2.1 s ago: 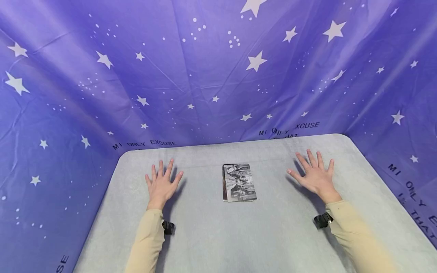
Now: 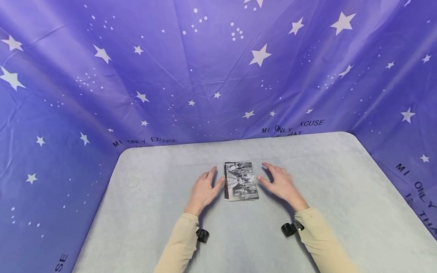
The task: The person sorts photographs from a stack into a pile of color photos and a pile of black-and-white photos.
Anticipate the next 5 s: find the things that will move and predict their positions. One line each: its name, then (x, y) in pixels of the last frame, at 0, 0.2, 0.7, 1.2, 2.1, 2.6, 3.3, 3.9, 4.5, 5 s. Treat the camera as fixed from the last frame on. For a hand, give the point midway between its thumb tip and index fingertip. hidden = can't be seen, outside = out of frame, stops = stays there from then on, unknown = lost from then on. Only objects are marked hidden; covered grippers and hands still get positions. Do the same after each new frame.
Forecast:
black-and-white group photo: (242, 180) (242, 180) (242, 181) (241, 181) (233, 179) (223, 179) (205, 183) (191, 186) (185, 187) (184, 187)
left hand: (222, 172) (226, 173) (233, 178) (232, 178) (220, 178) (211, 179) (194, 183) (180, 186) (173, 187) (172, 189)
right hand: (264, 170) (263, 172) (258, 176) (256, 177) (247, 176) (237, 177) (219, 180) (205, 183) (199, 184) (198, 184)

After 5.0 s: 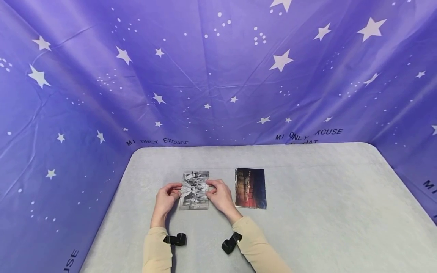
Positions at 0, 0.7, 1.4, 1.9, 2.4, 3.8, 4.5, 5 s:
left hand: (182, 191) (181, 189) (186, 188) (193, 188) (205, 189) (238, 191) stops
right hand: (208, 188) (210, 192) (221, 192) (233, 191) (246, 191) (267, 188) stops

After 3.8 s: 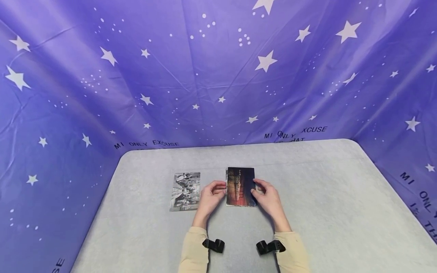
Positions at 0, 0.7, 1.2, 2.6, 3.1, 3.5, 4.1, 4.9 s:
dark red and blue night-scene photo: (241, 187) (240, 187) (241, 186) (261, 188) (270, 186) (277, 186) (282, 185) (283, 186)
left hand: (228, 189) (228, 190) (228, 189) (251, 187) (259, 185) (266, 184) (272, 184) (273, 185)
right hand: (257, 186) (255, 187) (256, 186) (277, 186) (285, 183) (291, 181) (297, 182) (298, 183)

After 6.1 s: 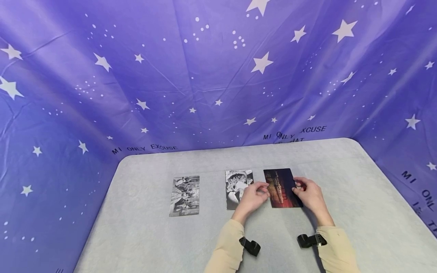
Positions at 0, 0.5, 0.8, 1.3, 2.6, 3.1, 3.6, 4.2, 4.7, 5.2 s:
black-and-white portrait photo: (240, 190) (240, 190) (240, 190) (240, 190) (240, 189) (236, 192) (230, 193) (222, 191) (214, 193) (202, 194)
left hand: (272, 192) (261, 191) (250, 191) (234, 190) (228, 191) (225, 193) (219, 192) (211, 193) (202, 193) (191, 194)
right hand: (298, 185) (292, 183) (282, 185) (268, 187) (257, 189) (252, 190) (245, 190) (236, 189) (228, 190) (217, 193)

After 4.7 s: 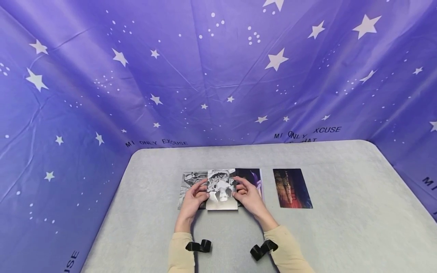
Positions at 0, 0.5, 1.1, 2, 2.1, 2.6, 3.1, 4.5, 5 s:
black-and-white portrait photo: (222, 189) (211, 190) (200, 189) (195, 189) stops
left hand: (211, 188) (200, 189) (191, 189) (184, 191) (184, 191) (182, 190) (184, 188) (206, 187) (223, 188)
right hand: (236, 187) (226, 190) (215, 187) (209, 188) (208, 188) (208, 189) (215, 190) (251, 185) (262, 185)

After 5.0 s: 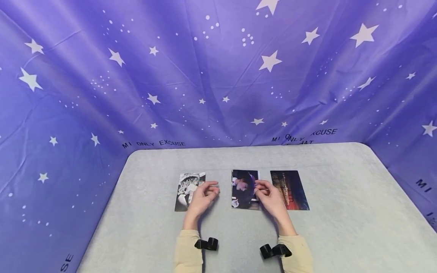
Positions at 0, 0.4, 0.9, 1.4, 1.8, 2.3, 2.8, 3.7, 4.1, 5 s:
purple-toned color portrait photo: (246, 189) (246, 189) (247, 190) (247, 190) (247, 189) (248, 192) (248, 190) (253, 188) (261, 189) (284, 189)
left hand: (221, 189) (232, 191) (235, 193) (235, 192) (236, 192) (236, 192) (236, 190) (243, 188) (250, 187) (273, 188)
right hand: (259, 187) (264, 188) (264, 191) (265, 191) (266, 190) (265, 192) (265, 190) (271, 188) (277, 188) (300, 188)

